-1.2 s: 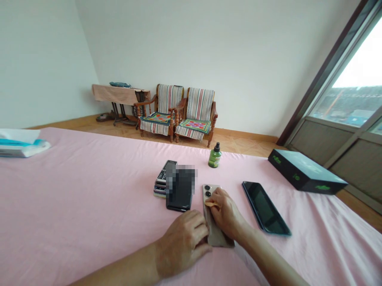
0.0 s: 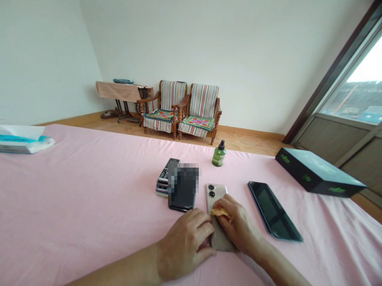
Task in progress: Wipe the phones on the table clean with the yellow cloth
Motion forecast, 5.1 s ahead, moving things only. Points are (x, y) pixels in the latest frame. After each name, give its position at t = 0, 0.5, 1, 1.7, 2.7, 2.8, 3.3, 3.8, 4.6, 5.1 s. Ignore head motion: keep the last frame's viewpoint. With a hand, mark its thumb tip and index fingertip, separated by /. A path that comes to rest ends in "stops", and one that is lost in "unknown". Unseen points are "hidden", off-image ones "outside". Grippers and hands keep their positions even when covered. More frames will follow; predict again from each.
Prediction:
yellow cloth: (219, 212) (219, 190) (217, 182) (225, 218) (223, 185) (223, 185) (225, 219) (228, 226) (218, 222) (216, 208)
left hand: (217, 259)/(216, 238) (218, 257)/(218, 240) (218, 257)/(218, 240) (217, 258)/(218, 239) (215, 254)/(218, 236) (216, 254)/(218, 236) (216, 256)/(220, 236) (214, 255)/(219, 217) (213, 252)/(216, 207) (211, 254)/(215, 200)
right hand: (222, 216)/(215, 218) (220, 191)/(215, 193) (217, 182)/(212, 184) (222, 218)/(215, 224) (221, 184)/(217, 186) (221, 184)/(217, 187) (224, 219)/(215, 221) (227, 223)/(219, 230) (217, 218)/(209, 225) (215, 209)/(209, 215)

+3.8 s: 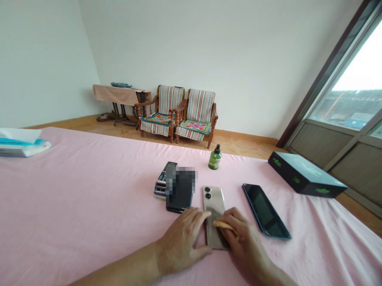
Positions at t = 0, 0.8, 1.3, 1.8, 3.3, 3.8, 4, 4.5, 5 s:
yellow cloth: (223, 226) (213, 222) (212, 209) (220, 257) (237, 231) (240, 235) (245, 247) (238, 240) (241, 229)
gold-backed smartphone: (217, 216) (216, 216) (217, 217) (216, 217) (218, 220) (226, 231) (226, 231) (223, 223) (210, 216)
left hand: (210, 254)/(214, 217) (209, 251)/(212, 208) (207, 254)/(210, 201) (212, 258)/(213, 204) (210, 251)/(216, 223) (217, 255)/(220, 235) (214, 258)/(222, 240) (218, 264)/(222, 227) (211, 223)/(206, 224)
right hand: (222, 223)/(215, 230) (213, 219)/(206, 225) (210, 210)/(205, 216) (220, 254)/(210, 261) (228, 220)/(224, 221) (228, 220)/(225, 222) (233, 227)/(230, 231) (229, 218)/(223, 221) (234, 209)/(229, 211)

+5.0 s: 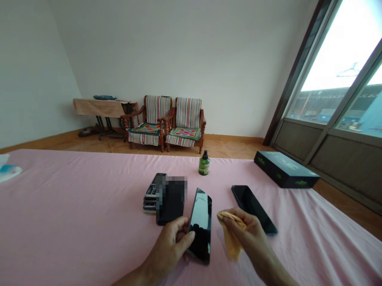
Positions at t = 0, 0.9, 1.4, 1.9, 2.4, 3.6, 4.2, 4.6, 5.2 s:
yellow cloth: (232, 233) (270, 212) (270, 206) (265, 206) (265, 206) (241, 222) (240, 224) stops
gold-backed smartphone: (201, 225) (238, 211) (253, 212) (254, 211) (255, 210) stops
black smartphone with mottled marks: (172, 201) (172, 201) (172, 201) (172, 201) (172, 201) (175, 199) (178, 199) (180, 196) (182, 194)
left hand: (202, 232)/(199, 233) (238, 219)/(229, 223) (257, 226)/(247, 220) (265, 246)/(254, 211) (269, 243)/(254, 208) (177, 222)/(180, 205) (184, 218)/(188, 200) (182, 217)/(189, 209) (183, 213)/(191, 196)
right hand: (223, 213)/(220, 216) (264, 197)/(263, 196) (262, 194)/(262, 194) (260, 194)/(257, 195) (260, 194)/(257, 195) (239, 222)/(231, 218) (237, 225)/(229, 221) stops

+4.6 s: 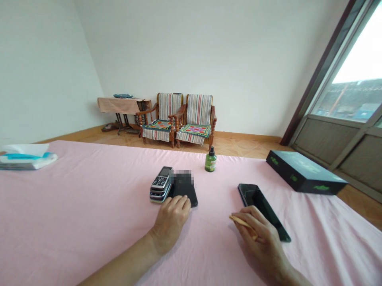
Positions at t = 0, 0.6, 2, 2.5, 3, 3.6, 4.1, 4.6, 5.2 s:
yellow cloth: (244, 225) (242, 224) (234, 237) (234, 237) (222, 237) (211, 201) (214, 210) (213, 216) (220, 268)
black smartphone with mottled marks: (184, 190) (186, 188) (221, 219) (221, 222) (220, 227) (222, 231) stops
left hand: (185, 209)/(192, 203) (186, 205)/(195, 191) (221, 244)/(226, 249) unknown
right hand: (238, 223)/(231, 221) (238, 222)/(230, 222) (237, 236)/(224, 230) (237, 236)/(224, 231) (226, 235)/(215, 238) (215, 202)/(206, 205) (217, 211)/(208, 215) (217, 217)/(207, 218) (224, 266)/(214, 279)

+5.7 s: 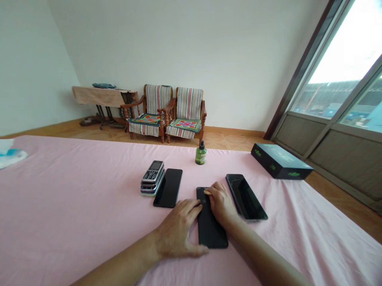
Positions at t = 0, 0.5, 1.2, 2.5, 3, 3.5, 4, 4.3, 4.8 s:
yellow cloth: (207, 192) (206, 200) (202, 183) (213, 195) (216, 207) (217, 220) (211, 230) (209, 182) (208, 199)
black smartphone with mottled marks: (211, 217) (207, 209) stops
left hand: (206, 254)/(206, 208) (202, 241)/(202, 202) stops
right hand: (211, 193)/(203, 195) (210, 202)/(201, 203) (206, 183)/(199, 186) (218, 197)/(211, 197) (223, 212)/(213, 209) (225, 227)/(214, 220) (218, 231)/(208, 236) (212, 183)/(206, 185) (212, 200)/(204, 205)

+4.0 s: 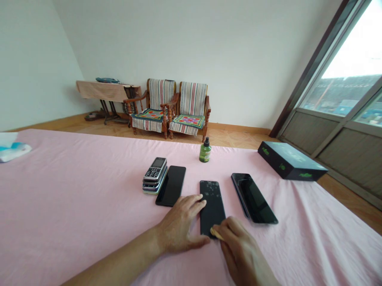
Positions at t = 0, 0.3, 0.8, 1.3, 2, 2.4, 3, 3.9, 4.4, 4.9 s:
yellow cloth: (216, 233) (214, 181) (212, 199) (215, 229) (204, 187) (204, 208) (210, 207) (201, 203) (205, 232) (213, 238)
left hand: (209, 244)/(209, 204) (206, 246)/(207, 204) (206, 245)/(208, 202) (207, 244)/(207, 203) (205, 243)/(207, 205) (205, 245)/(204, 201) (207, 250)/(206, 201) (206, 245)/(203, 198) (208, 253)/(208, 201) (205, 254)/(208, 201)
right hand: (224, 234)/(213, 239) (217, 182)/(211, 184) (217, 200)/(209, 205) (220, 225)/(210, 233) (208, 186)/(199, 190) (208, 209)/(198, 215) (214, 208)/(204, 210) (205, 202)/(195, 207) (206, 230)/(196, 234) (215, 240)/(205, 244)

